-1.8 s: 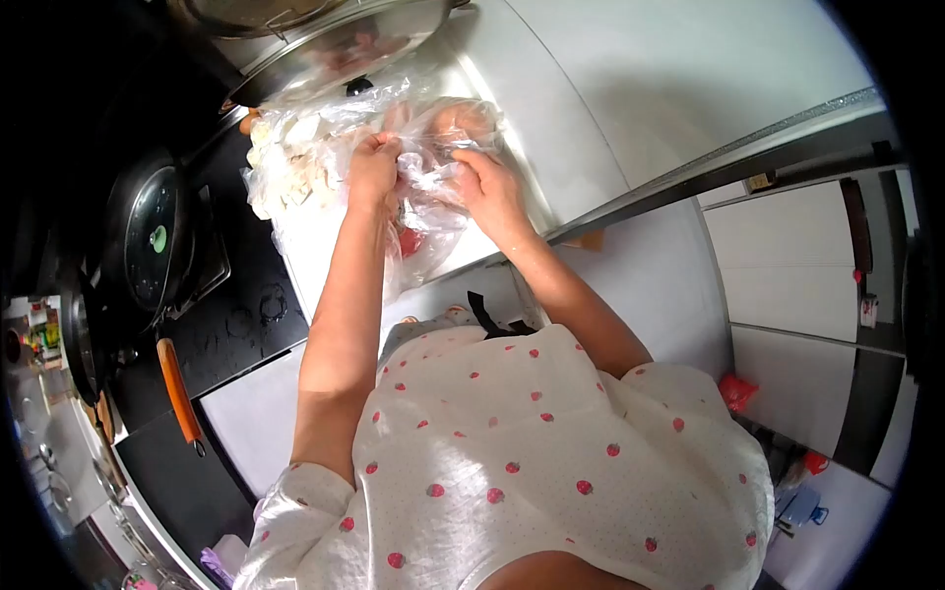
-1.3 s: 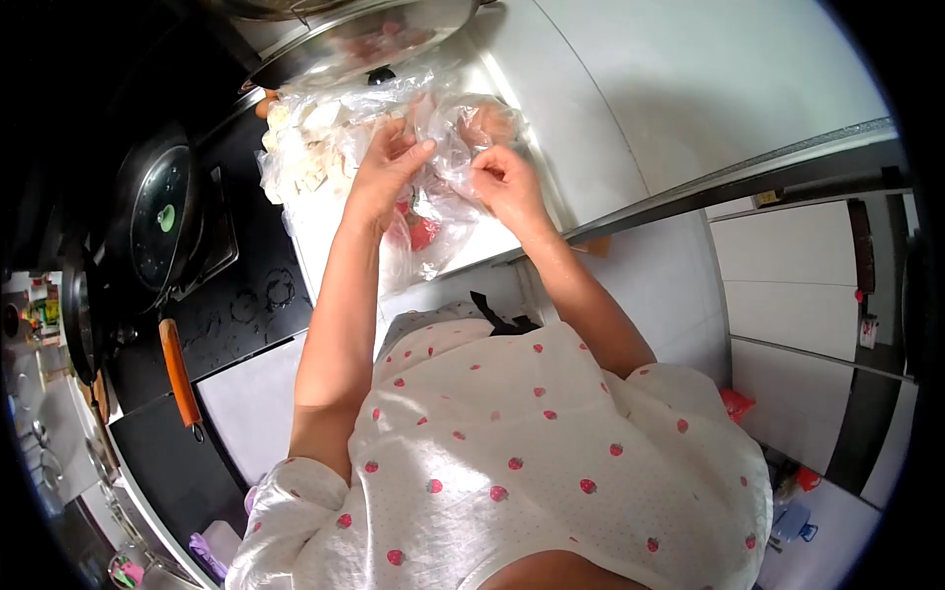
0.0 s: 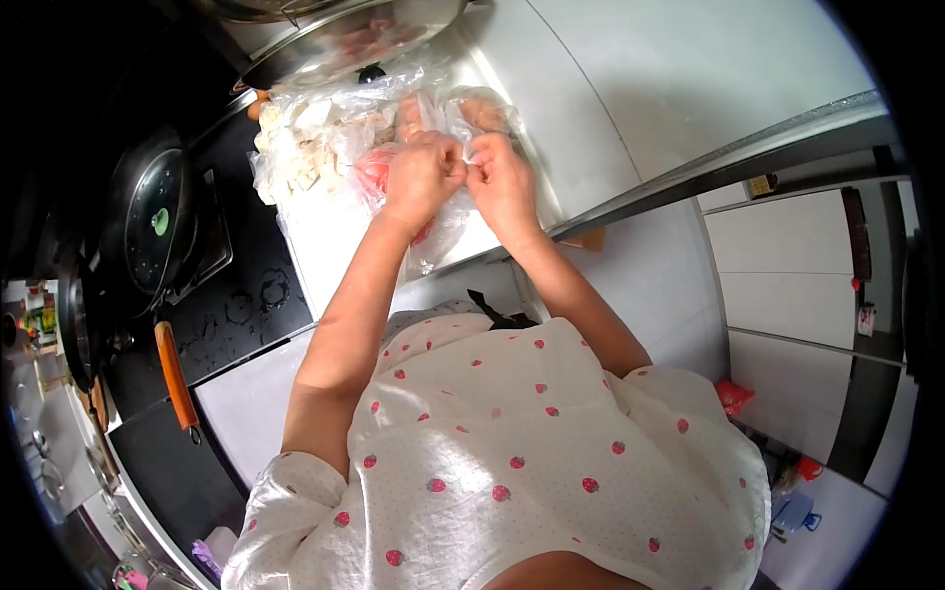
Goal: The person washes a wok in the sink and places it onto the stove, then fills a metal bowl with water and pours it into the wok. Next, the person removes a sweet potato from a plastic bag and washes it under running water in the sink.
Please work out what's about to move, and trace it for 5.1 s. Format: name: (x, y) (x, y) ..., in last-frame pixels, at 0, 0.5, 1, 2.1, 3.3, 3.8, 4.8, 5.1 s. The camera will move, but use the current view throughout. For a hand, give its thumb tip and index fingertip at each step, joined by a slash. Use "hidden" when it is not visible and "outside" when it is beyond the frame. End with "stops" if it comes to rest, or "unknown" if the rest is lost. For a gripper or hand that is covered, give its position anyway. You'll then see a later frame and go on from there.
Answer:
clear plastic produce bag: (472, 130) (471, 129) (470, 136) (477, 145) (450, 155) (455, 154) (448, 148) (468, 158)
left hand: (458, 163)/(452, 158) (453, 158)/(448, 154) (453, 153)/(454, 143) (441, 138)/(446, 130) (396, 144)/(402, 144) (446, 158)/(429, 134) (353, 156)/(367, 164) (360, 158)/(372, 169)
right hand: (474, 164)/(481, 152) (462, 158)/(464, 151) (476, 163)/(480, 164) (493, 164)/(490, 155) (486, 109)/(482, 112) (482, 143)/(476, 129) (438, 165)/(434, 151) (510, 156)/(511, 138)

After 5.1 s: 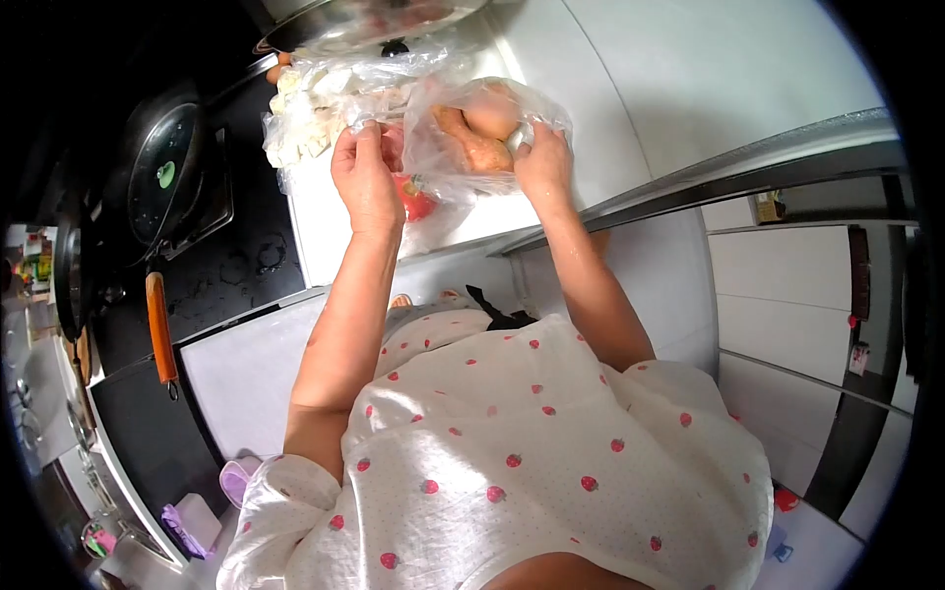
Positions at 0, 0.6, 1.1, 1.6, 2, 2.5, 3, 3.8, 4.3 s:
large sweet potato: (483, 130) (483, 130) (474, 123) (472, 139) (480, 147) (507, 182) (493, 188) (345, 356) (218, 451)
clear plastic produce bag: (481, 139) (479, 133) (483, 133) (491, 134) (504, 124) (537, 149) (537, 171) (491, 204) (437, 154)
left hand: (374, 124)/(384, 135) (379, 127)/(385, 133) (363, 144)/(339, 129) (436, 162)/(438, 160) (449, 128)/(456, 145) (446, 139)/(438, 139) (413, 132)/(433, 133) (320, 254)/(371, 226) (270, 336)/(323, 270)
right hand: (523, 143)/(526, 127) (469, 158)/(469, 134) (479, 159)/(484, 133) (473, 170)/(488, 133) (465, 174)/(487, 147) (501, 152)/(498, 143) (514, 207)/(521, 150) (560, 163)/(562, 138) (431, 181)/(459, 132)

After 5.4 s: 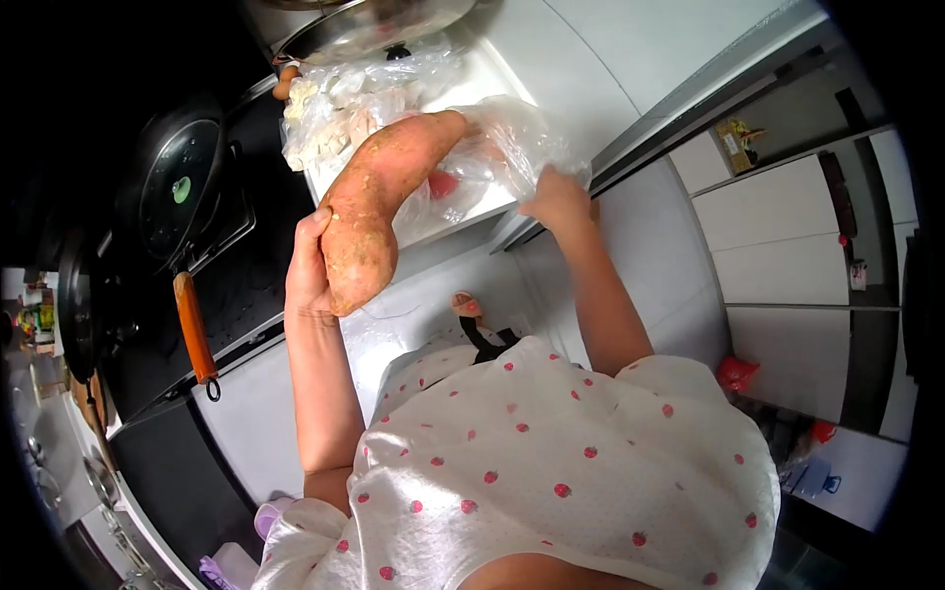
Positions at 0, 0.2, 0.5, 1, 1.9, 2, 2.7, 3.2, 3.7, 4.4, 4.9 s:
large sweet potato: (378, 189) (371, 189) (376, 171) (368, 176) (224, 578) (212, 577) (170, 574) (150, 564) (145, 565) (160, 559) (168, 548)
clear plastic produce bag: (511, 147) (499, 140) (475, 94) (466, 73) (238, 584) (238, 584) hidden hidden hidden hidden hidden
left hand: (323, 208)/(363, 196) (326, 206)/(363, 194) (341, 193)/(367, 181) (346, 197)/(352, 172) outside/(220, 583) outside/(213, 583) (173, 585)/(173, 575) (152, 573)/(153, 565) (145, 572)/(147, 565) (159, 561)/(167, 559) (173, 548)/(178, 548)
right hand: (524, 206)/(549, 181) (493, 177)/(512, 175) (470, 107)/(473, 108) (478, 81)/(485, 60) outside/(197, 565) (208, 588)/(189, 565) (165, 578)/(158, 567) (146, 566)/(141, 556) (142, 566)/(140, 560) (158, 566)/(159, 557) (166, 555)/(166, 550)

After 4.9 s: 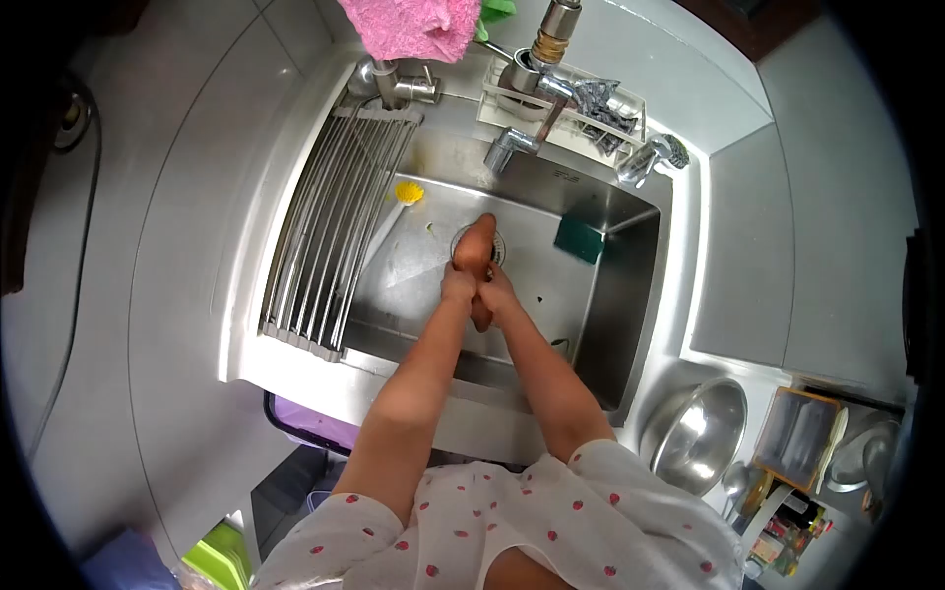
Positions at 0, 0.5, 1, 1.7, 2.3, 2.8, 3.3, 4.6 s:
large sweet potato: (474, 263) (501, 238) (501, 238) (501, 238) (501, 238) (491, 260) (455, 287) (442, 253)
left hand: (465, 269)/(453, 262) (452, 182)/(456, 168) (421, 79)/(421, 66) (448, 188)/(465, 189) (446, 232)/(465, 224) (436, 255)/(436, 250) (457, 254)/(438, 246) (428, 256)/(452, 247)
right hand: (468, 277)/(475, 261) (454, 188)/(457, 170) (421, 94)/(434, 67) (475, 205)/(461, 200) (459, 227)/(438, 224) (470, 281)/(512, 258) (443, 303)/(457, 247) (440, 273)/(465, 244)

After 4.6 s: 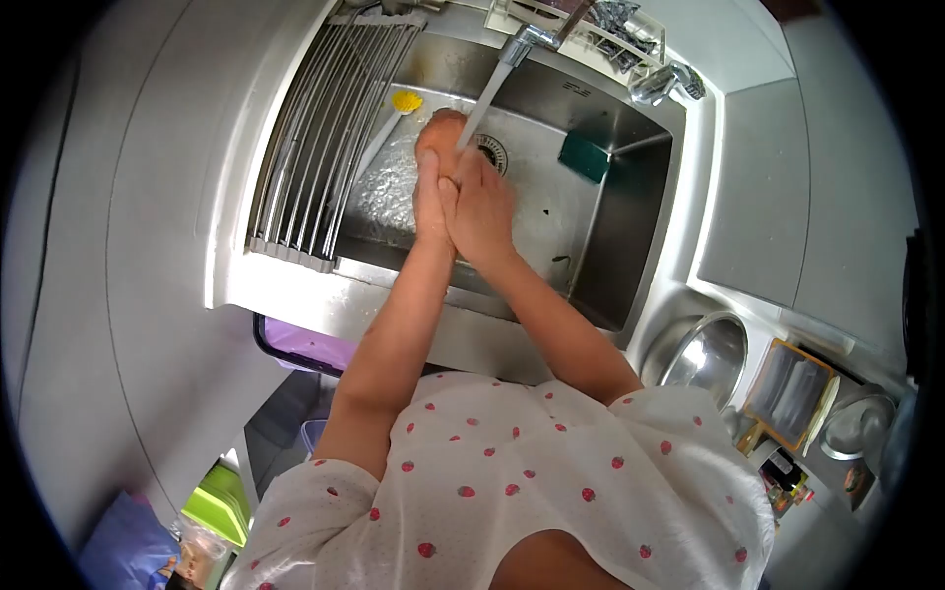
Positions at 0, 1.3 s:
right hand: (444, 171)/(471, 144) (440, 137)/(457, 114)

